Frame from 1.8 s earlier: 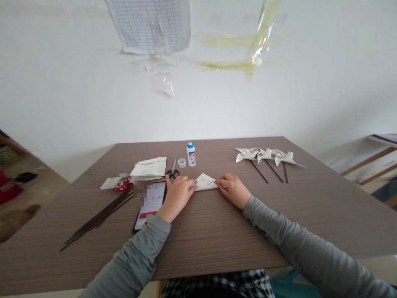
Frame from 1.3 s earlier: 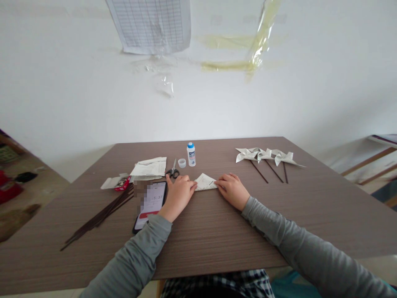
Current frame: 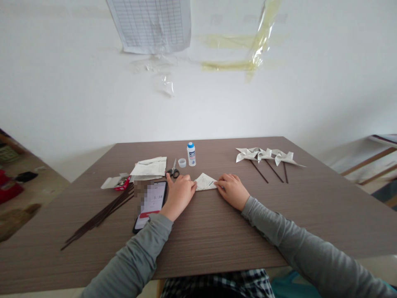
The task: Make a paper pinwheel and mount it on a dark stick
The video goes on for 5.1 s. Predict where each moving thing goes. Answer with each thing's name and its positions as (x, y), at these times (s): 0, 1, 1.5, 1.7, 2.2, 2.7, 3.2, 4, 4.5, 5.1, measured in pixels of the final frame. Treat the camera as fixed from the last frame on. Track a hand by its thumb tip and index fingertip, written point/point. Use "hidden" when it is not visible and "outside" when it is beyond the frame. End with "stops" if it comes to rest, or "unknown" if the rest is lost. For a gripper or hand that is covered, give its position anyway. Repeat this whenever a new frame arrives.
left hand: (193, 184)/(196, 190) (198, 186)/(201, 184) (201, 188)/(200, 183) (201, 188)/(200, 183) (197, 189)/(199, 182) (191, 189)/(196, 181) (185, 190)/(190, 183) (182, 190)/(191, 183) (184, 191)/(194, 182) (199, 190)/(201, 189)
right hand: (218, 185)/(213, 187) (213, 184)/(214, 188) (209, 187)/(214, 186) (208, 187)/(213, 185) (211, 188)/(211, 182) (218, 186)/(214, 181) (224, 186)/(219, 181) (229, 187)/(221, 184) (226, 185)/(221, 185) (210, 189)/(210, 183)

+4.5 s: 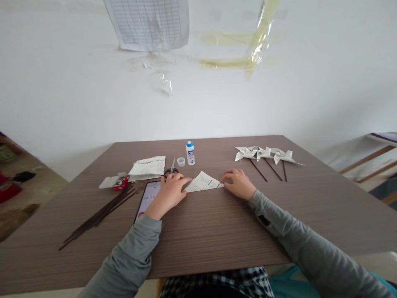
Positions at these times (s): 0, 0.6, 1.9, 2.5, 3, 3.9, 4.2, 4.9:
left hand: (182, 190)/(192, 181) (198, 188)/(199, 188) (189, 190)/(195, 183) (181, 191)/(191, 185) (177, 191)/(189, 184) (184, 189)/(190, 187) (185, 191)/(190, 184) (185, 190)/(190, 182)
right hand: (224, 184)/(219, 184) (208, 187)/(208, 182) (222, 185)/(216, 180) (227, 184)/(218, 182) (227, 183)/(219, 182) (219, 184)/(214, 180) (219, 184)/(214, 180) (221, 183)/(216, 183)

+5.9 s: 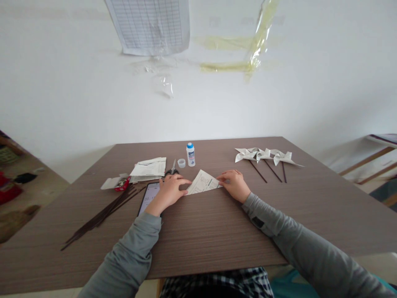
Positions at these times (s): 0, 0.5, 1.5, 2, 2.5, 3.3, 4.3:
square of printed paper: (202, 183) (202, 183) (207, 195) (206, 193) (208, 174) (206, 189) (206, 186)
left hand: (184, 191)/(191, 184) (183, 190)/(190, 187) (186, 191)/(190, 187) (185, 189)/(190, 187) (185, 179)/(192, 172) (189, 191)/(189, 188) (183, 185)/(186, 182)
right hand: (220, 182)/(214, 181) (220, 183)/(217, 184) (214, 186)/(219, 191) (215, 191)/(218, 191) (219, 186)/(217, 188) (218, 188)/(212, 191) (225, 183)/(214, 180)

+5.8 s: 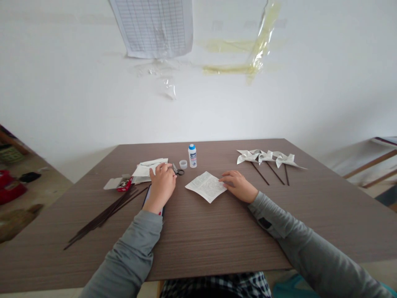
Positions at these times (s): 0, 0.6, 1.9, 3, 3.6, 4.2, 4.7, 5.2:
small black-handled scissors: (176, 170) (197, 170) (209, 180) (209, 181) (209, 179) (221, 172) stops
left hand: (172, 176)/(177, 180) (192, 178)/(195, 182) (205, 190)/(206, 193) (202, 185)/(203, 189) (203, 185)/(206, 188) (191, 184)/(193, 180) (188, 184)/(191, 187) (188, 182)/(192, 185)
right hand: (223, 184)/(217, 183) (220, 179)/(214, 177) (215, 183)/(213, 183) (216, 182)/(211, 181) (210, 187)/(206, 177) (223, 180)/(217, 172) (225, 179)/(218, 173) (226, 179)/(219, 172)

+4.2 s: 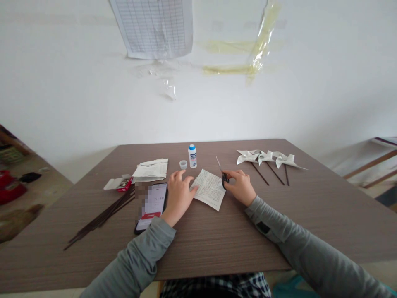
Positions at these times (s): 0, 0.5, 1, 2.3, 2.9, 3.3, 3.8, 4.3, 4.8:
square of printed paper: (209, 189) (210, 189) (211, 188) (210, 176) (203, 171) (196, 163) (191, 160) (193, 160) (195, 161)
small black-handled scissors: (223, 174) (224, 174) (224, 174) (228, 170) (231, 170) (221, 188) (216, 195) (212, 198) (211, 197)
left hand: (193, 185)/(194, 182) (189, 186)/(193, 189) (190, 184)/(194, 187) (200, 189)/(201, 191) (196, 182)/(197, 184) (193, 177)/(193, 179) (193, 174)/(191, 177) (195, 175)/(193, 179) (197, 177)/(196, 180)
right hand: (225, 182)/(219, 173) (227, 181)/(220, 174) (228, 181)/(220, 174) (229, 178)/(225, 168) (227, 175)/(226, 170) (215, 195)/(215, 186) (207, 195)/(210, 199) (204, 204)/(205, 202) (204, 204)/(205, 201)

